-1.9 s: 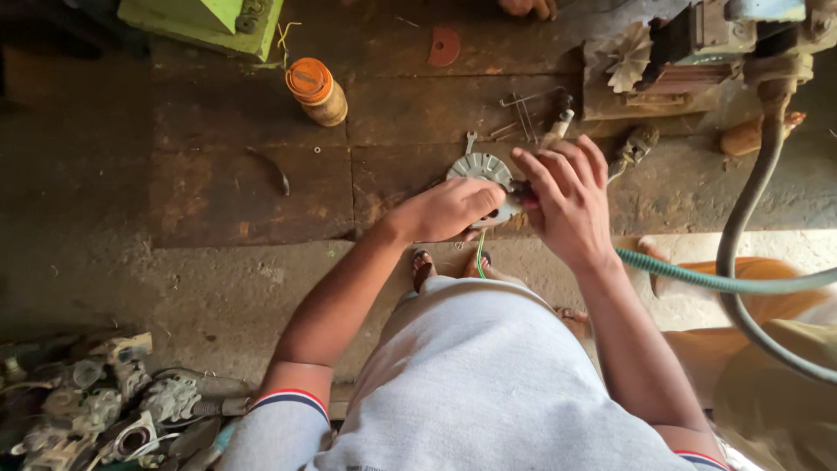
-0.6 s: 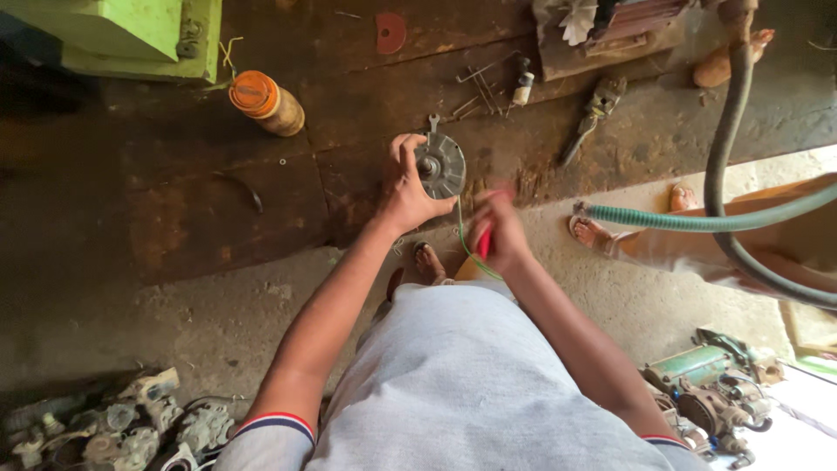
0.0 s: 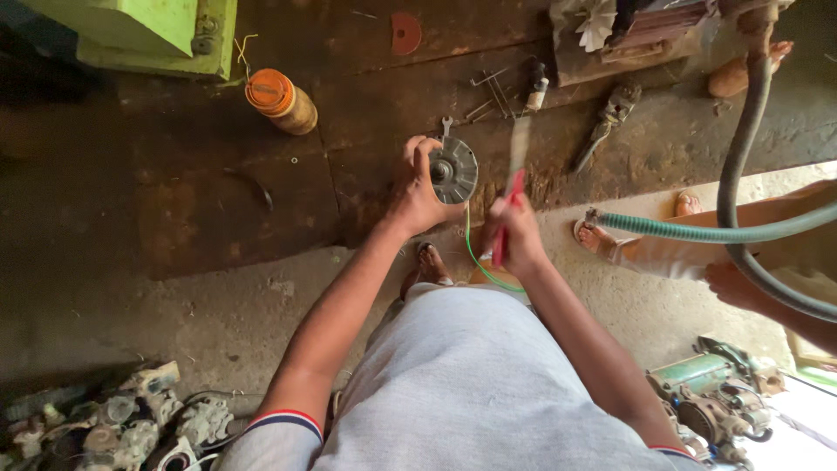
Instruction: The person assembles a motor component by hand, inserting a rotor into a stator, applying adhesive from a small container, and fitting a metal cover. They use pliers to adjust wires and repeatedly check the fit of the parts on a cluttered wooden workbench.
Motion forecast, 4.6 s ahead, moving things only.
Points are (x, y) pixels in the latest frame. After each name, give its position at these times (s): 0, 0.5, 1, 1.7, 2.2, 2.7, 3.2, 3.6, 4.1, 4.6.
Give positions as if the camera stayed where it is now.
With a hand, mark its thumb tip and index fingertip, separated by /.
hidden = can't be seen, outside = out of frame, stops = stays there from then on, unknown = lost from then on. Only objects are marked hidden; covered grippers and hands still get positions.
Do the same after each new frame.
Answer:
round ribbed metal motor cover: (450, 170) (448, 166) (456, 151) (457, 156) (364, 66) (396, 95) (388, 96) stops
motor stator housing with green wires: hidden hidden hidden (427, 170) (427, 170) (427, 170) (417, 176) (426, 176) (431, 174) (444, 145)
metal rotor with shaft: hidden hidden hidden hidden (508, 199) (505, 168) (421, 161) (426, 175) (425, 177) (444, 166)
red-handled pliers: (514, 190) (531, 169) (529, 177) (579, 194) stops
left hand: (461, 201)/(434, 138) (460, 201)/(433, 138) (468, 196)/(431, 121) (448, 182)/(423, 122) (339, 99)/(318, 68) (407, 120)/(372, 72) (439, 216)/(398, 147) (449, 217)/(408, 148) (450, 215)/(406, 147) (329, 109)/(248, 95)
right hand: (492, 208)/(497, 198) (509, 198)/(523, 186) (521, 201)/(538, 182) (456, 208)/(475, 148) (503, 215)/(516, 172) (515, 160)/(506, 136) (433, 166)/(435, 155) (438, 180)/(442, 166) (441, 179)/(427, 155) (476, 184)/(473, 145)

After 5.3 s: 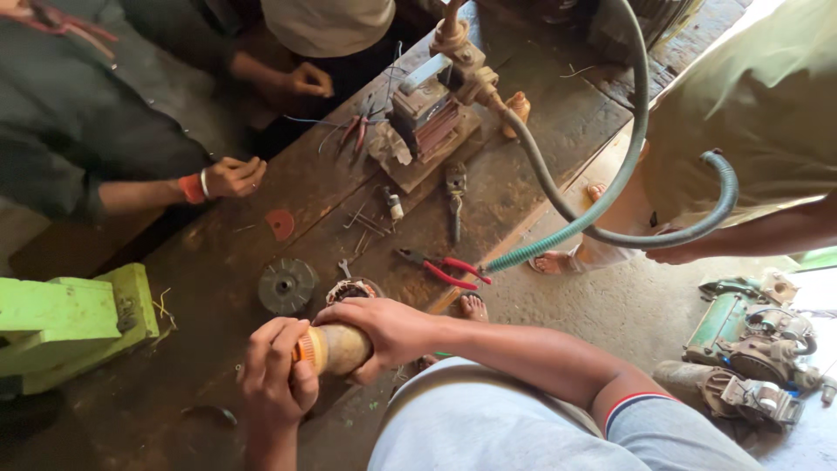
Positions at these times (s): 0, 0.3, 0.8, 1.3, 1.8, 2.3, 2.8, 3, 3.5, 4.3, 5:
tan plastic jar: (341, 348) (323, 331) (359, 332) (356, 322) (367, 306) (339, 287) (347, 288) (343, 298) (358, 284) (362, 287) (378, 298)
orange jar lid: (305, 352) (289, 339) (308, 354) (320, 347) (301, 358) (310, 348) (306, 351) (301, 361) (309, 351) (289, 368) (273, 379)
left hand: (303, 350)/(302, 319) (283, 330)/(287, 321) (344, 379)/(322, 346) (324, 330)/(308, 323) (319, 349)/(301, 317) (287, 362)/(309, 306) (285, 366)/(309, 312) (285, 372)/(312, 314) (292, 362)/(318, 315) (273, 386)/(278, 355) (279, 384)/(277, 377)
right hand: (359, 384)/(315, 322) (358, 347)/(318, 317) (363, 367)/(329, 314) (377, 342)/(335, 309) (384, 320)/(347, 283) (351, 295)/(314, 309) (356, 292)/(314, 293) (353, 294)/(314, 319) (360, 291)/(319, 306) (365, 322)/(338, 273) (380, 336)/(357, 285)

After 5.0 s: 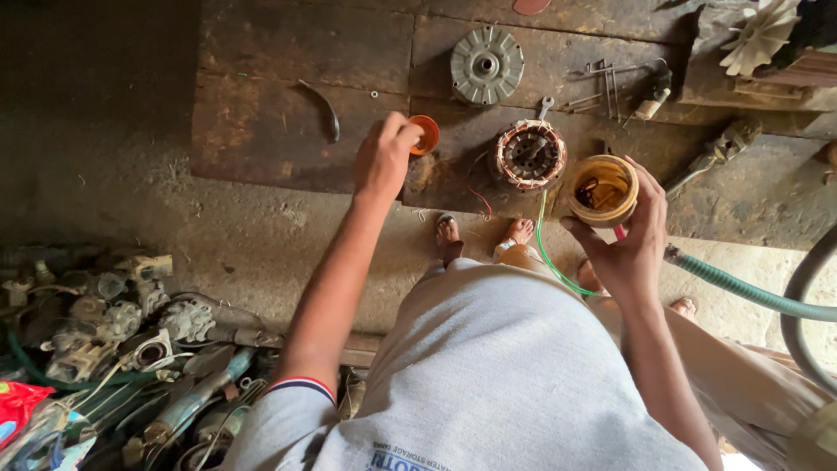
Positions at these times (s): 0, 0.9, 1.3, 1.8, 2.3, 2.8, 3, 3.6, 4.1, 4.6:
round ribbed metal motor cover: (487, 65) (487, 65) (487, 65) (487, 65) (487, 65) (487, 65) (487, 65) (485, 68) (574, 145) (596, 134)
tan plastic jar: (603, 192) (626, 204) (616, 212) (610, 201) (416, 58) (373, 49) (377, 59) stops
left hand: (412, 141)/(416, 134) (530, 151)/(524, 140) (533, 153)/(539, 139) (548, 165)/(549, 104) (428, 83)/(387, 31) (398, 67)/(331, 10) (443, 108)/(418, 75) (505, 107)/(474, 22) (585, 207)/(582, 108) (510, 124)/(502, 63)
right hand: (564, 220)/(625, 168) (582, 228)/(654, 183) (582, 234)/(654, 188) (570, 225)/(640, 176) (559, 221)/(601, 162) (598, 241)/(641, 207) (600, 239)/(642, 205) (601, 249)/(639, 207) (581, 224)/(670, 139) (558, 187)/(651, 88)

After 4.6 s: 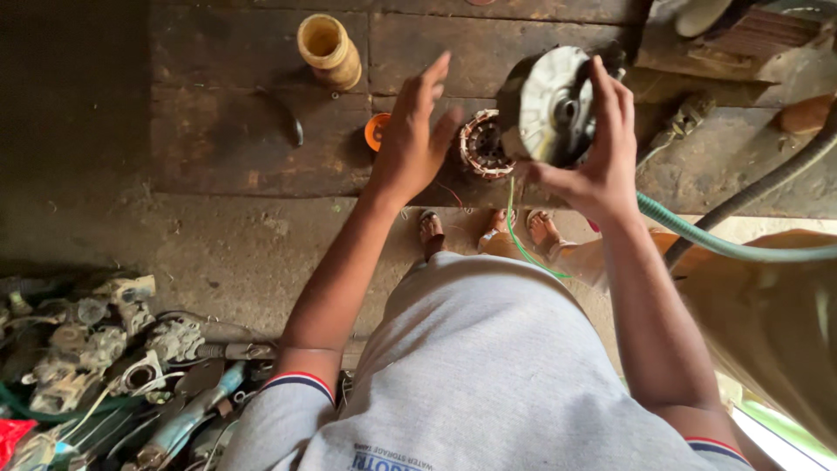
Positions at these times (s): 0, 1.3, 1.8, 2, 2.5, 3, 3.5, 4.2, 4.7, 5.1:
round ribbed metal motor cover: (552, 111) (506, 149) (502, 147) (504, 147) (500, 159) (493, 169) (493, 164) (514, 171) (507, 171) (507, 149)
motor stator housing with green wires: (487, 144) (469, 169) (476, 165) (475, 162) (472, 170) (469, 177) (471, 170) (484, 171) (485, 172) (486, 157)
left hand: (463, 112)/(445, 53) (462, 116)/(456, 113) (475, 113)/(471, 128) (475, 120)/(473, 128) (471, 131)/(455, 152) (477, 134)/(465, 144) (454, 154)/(452, 167) (466, 179)/(450, 168) (486, 140)/(475, 148) (480, 125)/(474, 128)
right hand: (517, 170)/(592, 61) (504, 199)/(522, 105) (505, 200)/(524, 106) (506, 201)/(523, 106) (509, 212)/(517, 117) (515, 219)/(504, 132) (509, 211)/(509, 125) (515, 219)/(529, 127) (509, 217)/(517, 131) (508, 196)/(518, 110)

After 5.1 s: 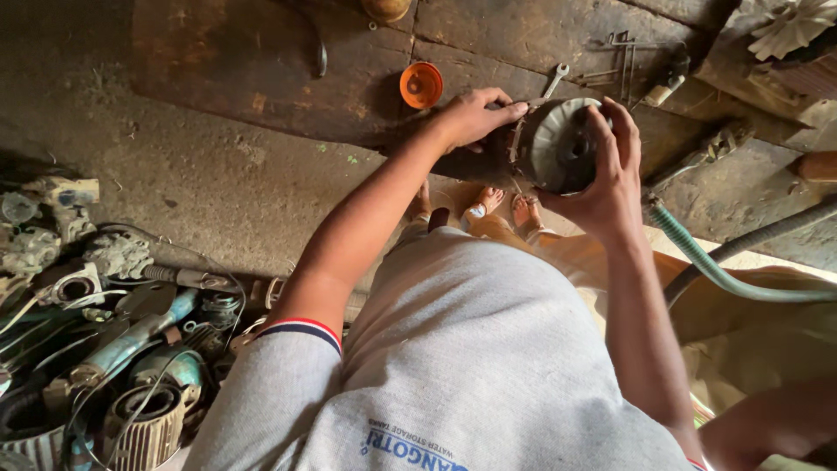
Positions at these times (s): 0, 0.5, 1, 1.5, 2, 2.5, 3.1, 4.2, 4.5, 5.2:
round ribbed metal motor cover: (560, 145) (551, 141) (538, 136) (537, 135) (534, 138) (532, 142) (529, 149) (543, 131) (551, 126) (554, 124)
motor stator housing with green wires: (515, 144) (511, 143) (499, 141) (499, 145) (497, 145) (498, 148) (503, 155) (538, 154) (546, 149) (557, 142)
left hand: (524, 108)/(512, 109) (514, 109)/(513, 116) (520, 94)/(515, 119) (526, 102)/(525, 109) (524, 102)/(522, 111) (530, 117)/(509, 122) (537, 128)/(501, 110) (523, 179)/(519, 103) (535, 178)/(526, 98) (552, 168)/(543, 98)
right hand: (537, 193)/(587, 107) (551, 207)/(567, 99) (518, 182)/(568, 89) (519, 182)/(558, 85) (508, 177)/(552, 91) (510, 180)/(552, 91) (503, 182)/(555, 97) (550, 181)/(576, 99) (556, 180)/(581, 93) (541, 183)/(550, 191)

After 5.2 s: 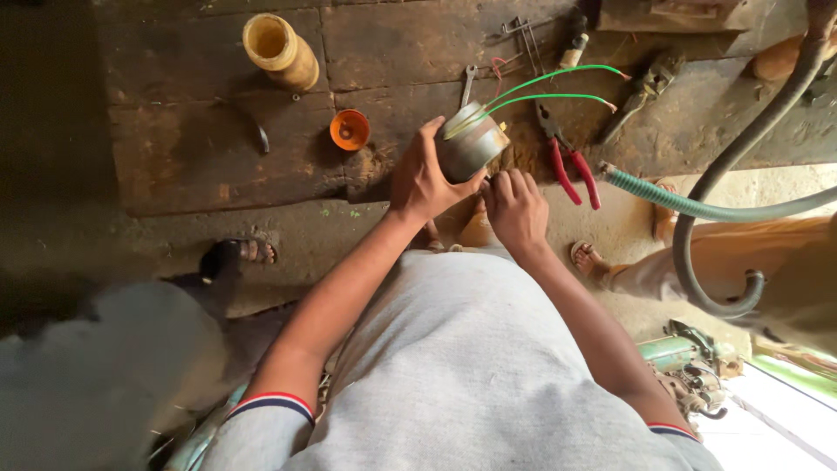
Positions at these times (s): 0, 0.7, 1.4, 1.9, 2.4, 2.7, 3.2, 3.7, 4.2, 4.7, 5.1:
round ribbed metal motor cover: (463, 133) (469, 125) (492, 126) (492, 140) (479, 158) (481, 157) (504, 138) (494, 132) (491, 147) (497, 143) (498, 143)
motor stator housing with green wires: (473, 147) (480, 138) (504, 140) (502, 153) (484, 178) (486, 177) (511, 160) (503, 147) (493, 138) stops
metal rotor with shaft: (488, 178) (500, 172) (517, 176) (521, 188) (495, 219) (500, 218) (509, 205) (519, 192) (497, 136) (497, 126) (502, 129)
red-handled pliers: (564, 154) (564, 154) (564, 154) (564, 154) (564, 154) (564, 154) (564, 154) (585, 148) (576, 147) (557, 117) (552, 129)
left hand: (483, 170)/(440, 117) (490, 174)/(442, 118) (517, 166)/(473, 106) (513, 191)/(474, 141) (467, 216)/(444, 147) (482, 211)/(460, 150) (526, 213)/(493, 141) (507, 180)/(473, 119) (472, 139)/(460, 130) (460, 136)/(471, 130) (475, 139)/(465, 127)
right hand: (487, 185)/(499, 188) (496, 179)/(509, 183) (511, 179)/(523, 182) (521, 195)/(517, 192) (507, 210)/(505, 130) (506, 199)/(501, 129) (517, 190)/(502, 112) (588, 181)/(604, 140) (601, 171)/(605, 161) (597, 139)/(602, 76) (582, 170)/(587, 101)

